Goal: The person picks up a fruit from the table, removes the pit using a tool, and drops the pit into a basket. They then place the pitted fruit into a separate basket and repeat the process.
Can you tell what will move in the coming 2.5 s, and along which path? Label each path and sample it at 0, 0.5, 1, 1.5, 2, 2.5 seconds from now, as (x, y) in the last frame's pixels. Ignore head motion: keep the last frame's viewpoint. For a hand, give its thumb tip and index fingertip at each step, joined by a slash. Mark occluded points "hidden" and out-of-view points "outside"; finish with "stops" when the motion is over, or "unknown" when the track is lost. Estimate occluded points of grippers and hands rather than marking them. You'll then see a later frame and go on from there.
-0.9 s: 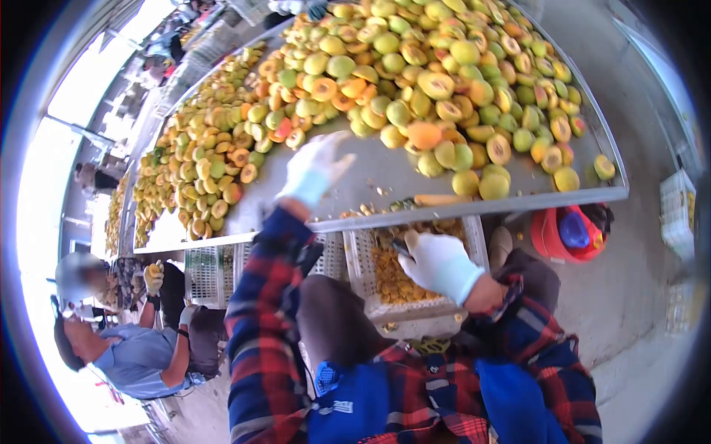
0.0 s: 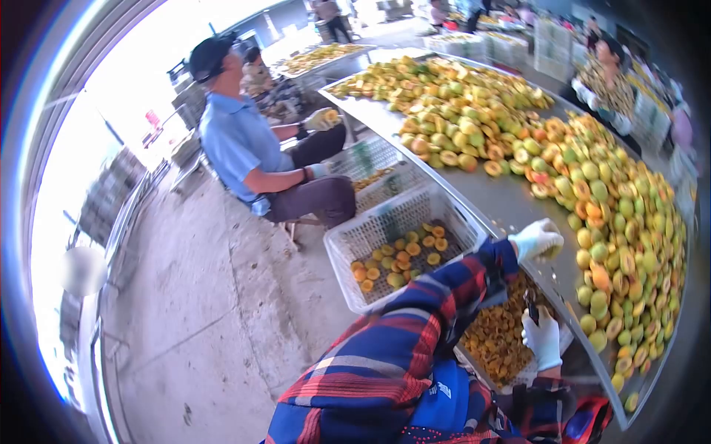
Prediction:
yellow peach half: (549, 251) (511, 249) (509, 240) (533, 255) (526, 250) (536, 263)
black-handled pitting tool: (532, 307) (517, 309) (527, 280) (537, 278) (550, 276) (532, 283)
left hand: (558, 242)/(553, 238) (508, 226)/(517, 242) (494, 215)/(517, 228) (528, 231)/(540, 246) (520, 224)/(534, 242) (532, 234)/(546, 255)
right hand: (526, 317)/(528, 317) (506, 306)/(511, 313) (519, 289)/(526, 280) (531, 285)/(541, 285) (545, 282)/(534, 294) (524, 290)/(533, 292)

